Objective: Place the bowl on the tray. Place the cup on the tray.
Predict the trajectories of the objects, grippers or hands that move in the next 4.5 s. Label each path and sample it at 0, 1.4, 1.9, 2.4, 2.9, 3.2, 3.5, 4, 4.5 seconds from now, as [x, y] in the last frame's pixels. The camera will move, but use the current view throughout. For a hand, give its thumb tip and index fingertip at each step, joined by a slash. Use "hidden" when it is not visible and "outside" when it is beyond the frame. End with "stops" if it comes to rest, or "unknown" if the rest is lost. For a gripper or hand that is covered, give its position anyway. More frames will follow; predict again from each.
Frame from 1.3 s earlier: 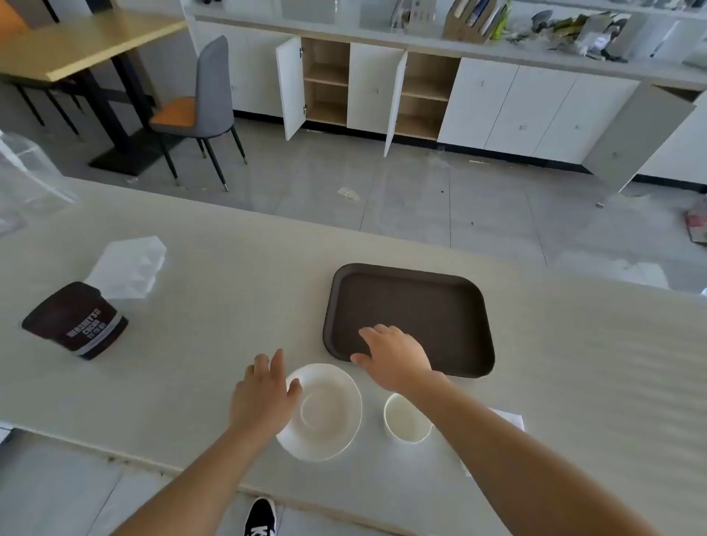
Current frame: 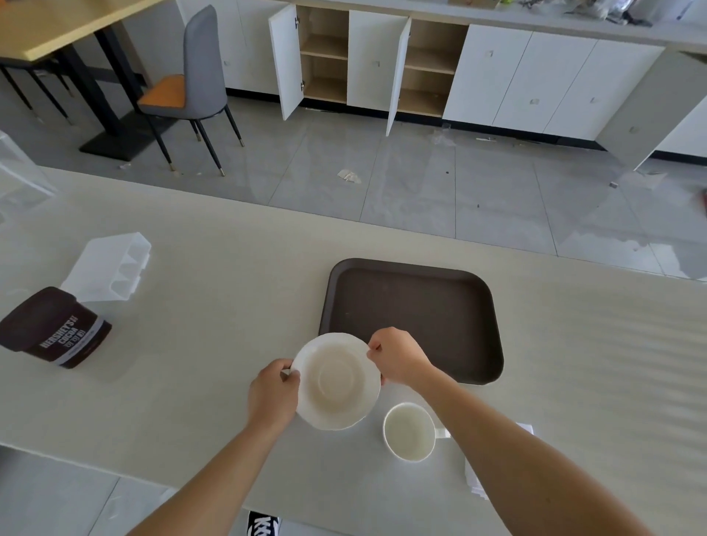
shallow white bowl: [336, 381] [363, 317] stops
white cup with handle: [409, 431] [409, 431] [409, 431] [409, 431] [408, 430] [412, 390] [424, 336] stops
left hand: [292, 372]/[300, 369] [295, 353]/[290, 337] stops
right hand: [379, 352]/[373, 358] [403, 308]/[395, 314] [394, 309]/[391, 313] [455, 371]/[434, 363] [432, 432]/[420, 424] [435, 394]/[426, 386] [451, 346]/[442, 336] [450, 337]/[440, 331] [454, 337]/[447, 319]

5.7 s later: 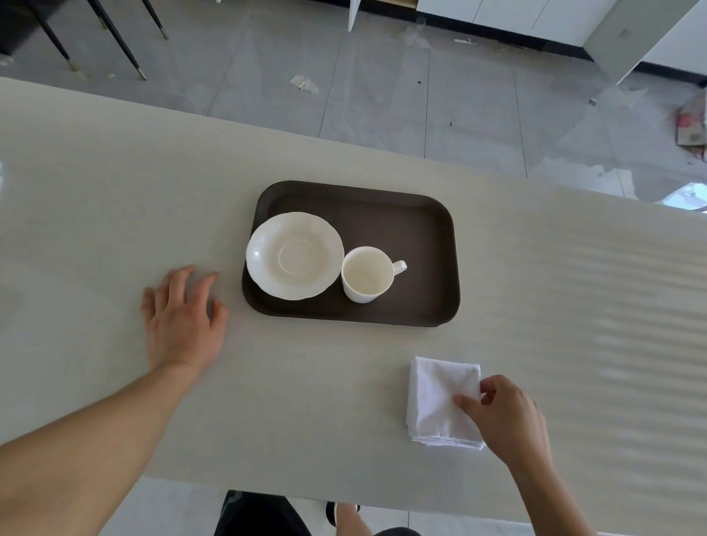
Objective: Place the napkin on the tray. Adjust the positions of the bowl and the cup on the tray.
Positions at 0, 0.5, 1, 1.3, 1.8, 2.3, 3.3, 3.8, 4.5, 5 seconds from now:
shallow white bowl: [295, 255] [295, 255] [295, 255] [295, 255] [295, 255] [295, 255] [295, 255] [295, 255] [297, 220] [295, 213]
folded white napkin: [445, 402] [454, 353] [449, 260] [432, 256] [428, 261] [424, 261] [416, 263] stops
right hand: [459, 394]/[476, 393] [475, 340]/[490, 341] [471, 252]/[482, 251] [448, 262]/[454, 265] [443, 282]/[454, 281] [440, 273]/[445, 269] [334, 232]/[342, 226] [334, 231]/[330, 230] [341, 206]/[337, 204] [340, 206]/[337, 203]

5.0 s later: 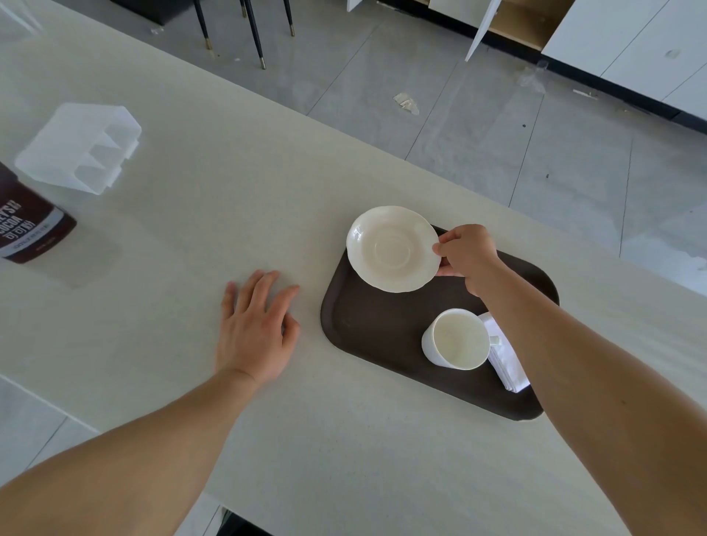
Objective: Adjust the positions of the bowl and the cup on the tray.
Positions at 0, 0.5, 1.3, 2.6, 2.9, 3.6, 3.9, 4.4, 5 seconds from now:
white cup with handle: [457, 339] [457, 339] [457, 339] [461, 297] [469, 286] [475, 281] [474, 278] [474, 272] [477, 268]
right hand: [438, 251]/[437, 247] [437, 252]/[437, 248] [467, 254]/[464, 254] [494, 313]/[486, 311] [500, 305]/[496, 305] [464, 303]/[471, 315] [460, 305]/[469, 310] [458, 298]/[467, 303] [459, 293]/[469, 298]

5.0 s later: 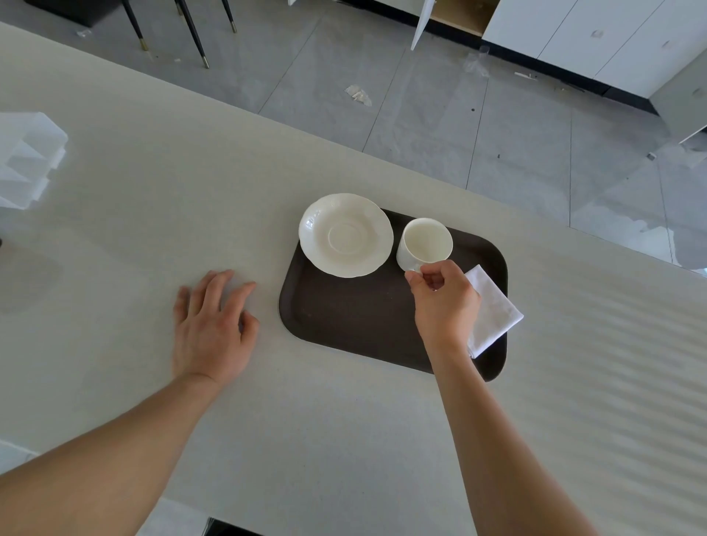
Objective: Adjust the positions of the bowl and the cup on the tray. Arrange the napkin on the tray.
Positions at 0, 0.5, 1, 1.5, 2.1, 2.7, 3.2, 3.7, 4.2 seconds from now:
folded white napkin: [482, 312] [482, 312] [482, 312] [476, 315] [473, 310] [474, 311] [487, 318] [493, 319] [495, 298]
left hand: [240, 314]/[244, 288] [240, 314]/[245, 288] [240, 315]/[244, 288] [241, 314]/[244, 287] [241, 316]/[243, 287] [243, 316]/[245, 287] [399, 348]/[397, 327] [433, 341]/[437, 324] [433, 319]/[437, 313]
right hand: [411, 270]/[419, 274] [407, 269]/[419, 272] [494, 299]/[489, 294] [502, 307]/[506, 289] [501, 322]/[497, 322] [446, 341]/[451, 308] [478, 358]/[485, 329] [491, 360]/[492, 347] [498, 334]/[495, 329]

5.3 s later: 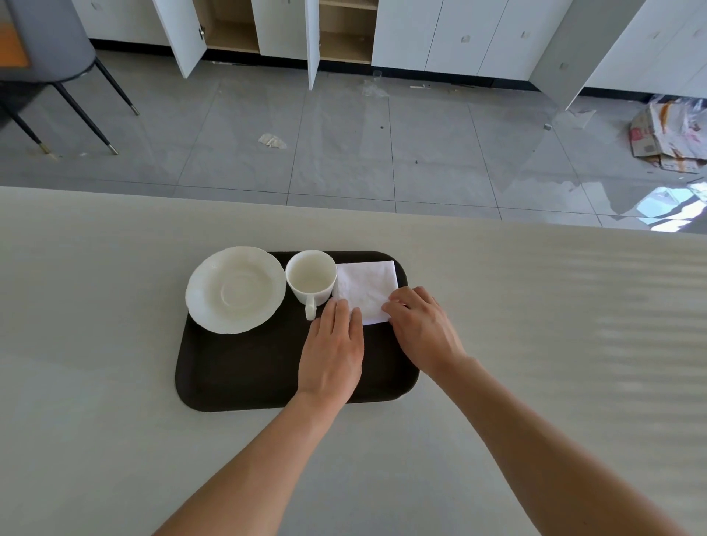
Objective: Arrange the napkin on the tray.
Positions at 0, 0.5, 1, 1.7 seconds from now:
left hand: [346, 342]/[349, 316] [376, 347]/[359, 304] [368, 351]/[356, 303] [364, 353]/[353, 305]
right hand: [398, 320]/[393, 314] [375, 299]/[386, 265] [360, 296]/[350, 265] [387, 321]/[382, 291]

